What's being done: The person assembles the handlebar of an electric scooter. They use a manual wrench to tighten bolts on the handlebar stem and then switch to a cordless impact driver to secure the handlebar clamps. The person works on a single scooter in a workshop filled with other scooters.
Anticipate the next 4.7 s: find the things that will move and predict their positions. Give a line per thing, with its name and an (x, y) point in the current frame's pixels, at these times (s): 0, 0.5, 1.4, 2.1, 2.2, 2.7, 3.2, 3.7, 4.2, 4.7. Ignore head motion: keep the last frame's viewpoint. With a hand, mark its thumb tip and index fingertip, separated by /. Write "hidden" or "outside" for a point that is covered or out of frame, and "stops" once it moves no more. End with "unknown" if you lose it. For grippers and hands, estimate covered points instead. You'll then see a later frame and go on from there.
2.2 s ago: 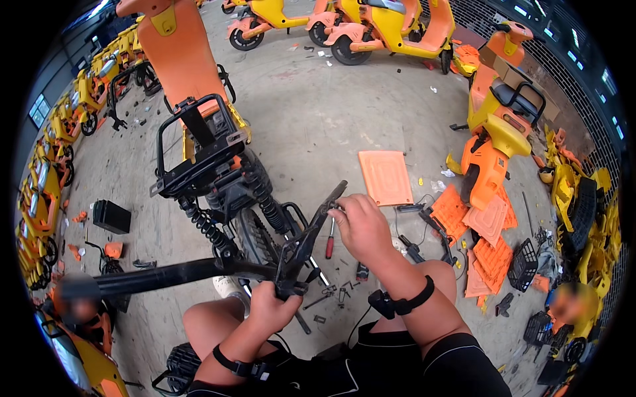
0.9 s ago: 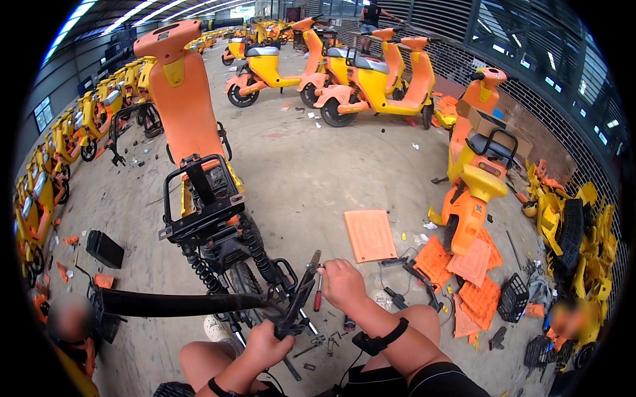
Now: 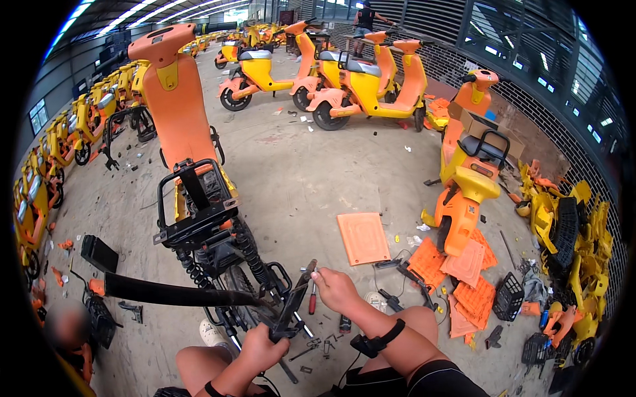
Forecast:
black metal handlebar with stem: (273, 318) (258, 316) (266, 317) (287, 325) (286, 323) (287, 322) (289, 324) (284, 321) (278, 325) (282, 321)
left hand: (287, 340)/(277, 331) (275, 336)/(270, 331) (284, 334)/(282, 339) (302, 343)/(294, 347) (302, 341)/(294, 345) (302, 342)/(295, 339) (302, 341)/(293, 339) (294, 341)/(284, 343) (288, 347)/(278, 347) (292, 344)/(283, 345)
right hand: (315, 275)/(318, 277) (316, 273)/(329, 262) (315, 277)/(320, 261) (317, 280)/(328, 282) (317, 277)/(329, 281) (318, 270)/(330, 278) (318, 272)/(328, 281) (312, 285)/(321, 285) (309, 292)/(317, 290) (316, 289)/(323, 288)

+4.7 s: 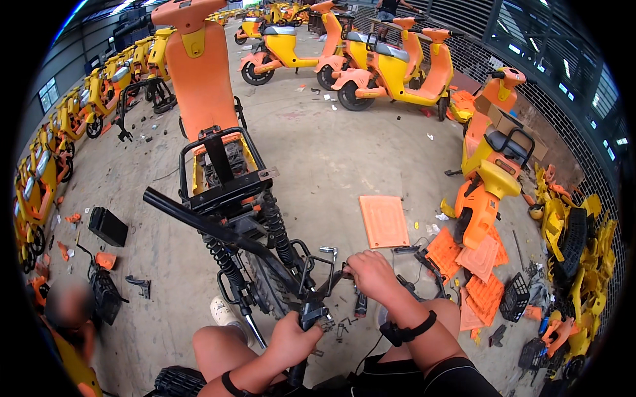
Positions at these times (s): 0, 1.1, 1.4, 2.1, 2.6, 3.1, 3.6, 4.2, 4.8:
black metal handlebar with stem: (310, 303) (313, 301) (313, 300) (316, 304) (316, 306) (313, 300) (310, 299) (306, 289) (308, 290)
left hand: (320, 327)/(310, 328) (324, 323)/(313, 324) (323, 323)/(313, 323) (324, 326)/(314, 323) (325, 327)/(313, 322) (323, 321)/(312, 319) (319, 322)/(310, 322) (317, 314)/(310, 316) (320, 314)/(312, 316)
right hand: (348, 270)/(354, 269) (348, 262)/(356, 267) (348, 260)/(355, 266) (348, 257)/(351, 273) (349, 256)/(350, 276) (349, 255)/(349, 271) (349, 269)/(356, 270) (352, 267)/(352, 266) (356, 261)/(355, 251)

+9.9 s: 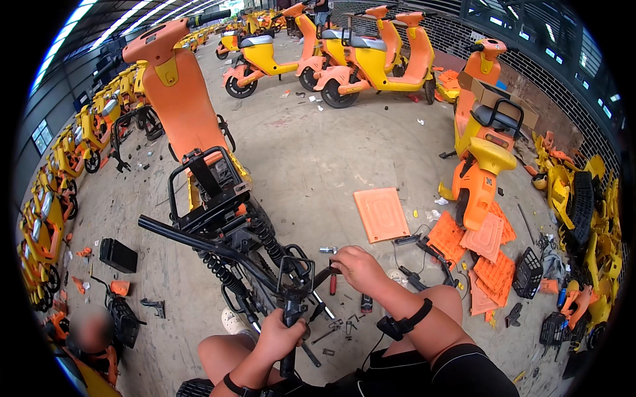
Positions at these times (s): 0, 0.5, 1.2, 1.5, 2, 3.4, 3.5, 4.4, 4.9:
black metal handlebar with stem: (291, 298) (292, 299) (294, 298) (293, 298) (292, 300) (282, 298) (278, 294) (246, 278) (246, 279)
left hand: (304, 321)/(297, 322) (305, 322)/(297, 324) (306, 323)/(299, 325) (305, 322)/(298, 324) (304, 321)/(296, 321) (297, 318)/(292, 314) (292, 314)/(285, 309) (265, 301)/(263, 302) (266, 299)/(266, 301)
right hand: (335, 266)/(336, 260) (333, 266)/(338, 261) (332, 265)/(343, 263) (333, 264)/(342, 262) (335, 263)/(336, 258) (327, 246)/(324, 237) (323, 240)/(320, 231) unknown

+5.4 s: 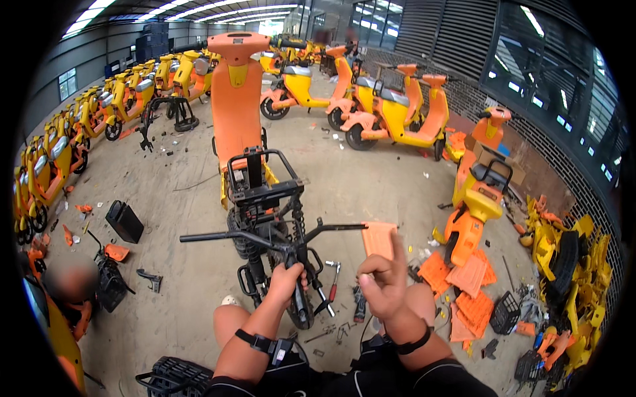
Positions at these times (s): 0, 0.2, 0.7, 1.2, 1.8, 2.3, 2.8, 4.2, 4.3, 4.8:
black metal handlebar with stem: (290, 249) (291, 250) (287, 249) (288, 245) (282, 229) (280, 220) (281, 218) stops
small dark bolt: (370, 277) (367, 275) (363, 271) (361, 269) (350, 270) hidden hidden hidden hidden hidden
left hand: (301, 264)/(301, 270) (304, 265)/(304, 270) (302, 264)/(302, 271) (301, 262)/(301, 267) (297, 245)/(296, 249) (295, 235)/(295, 238) (296, 231)/(296, 236) (296, 227)/(295, 231) (297, 226)/(297, 229) (302, 227)/(302, 235)
right hand: (361, 278)/(396, 229) (360, 270)/(381, 244) (357, 267)/(363, 251) (358, 274)/(358, 272) (350, 273)/(349, 271) (345, 273)/(345, 271) (348, 273)/(347, 271) (341, 280)/(340, 277) stops

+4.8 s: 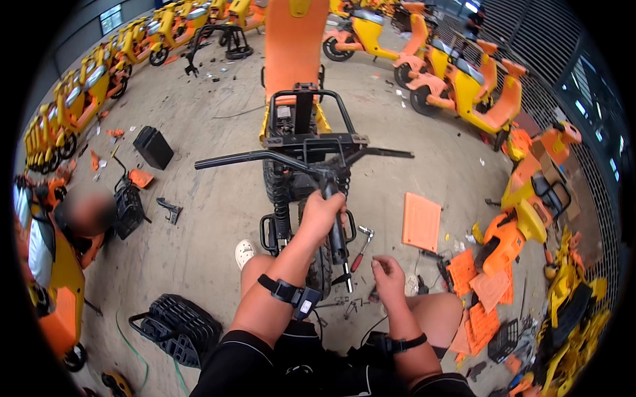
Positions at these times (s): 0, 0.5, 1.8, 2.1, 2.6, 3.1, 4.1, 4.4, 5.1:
right hand: (374, 263)/(374, 259) (369, 264)/(369, 260) (371, 141)/(371, 133) (369, 143)/(369, 137) (368, 142)/(366, 138) (371, 140)/(367, 136) (368, 140)/(376, 136) stops

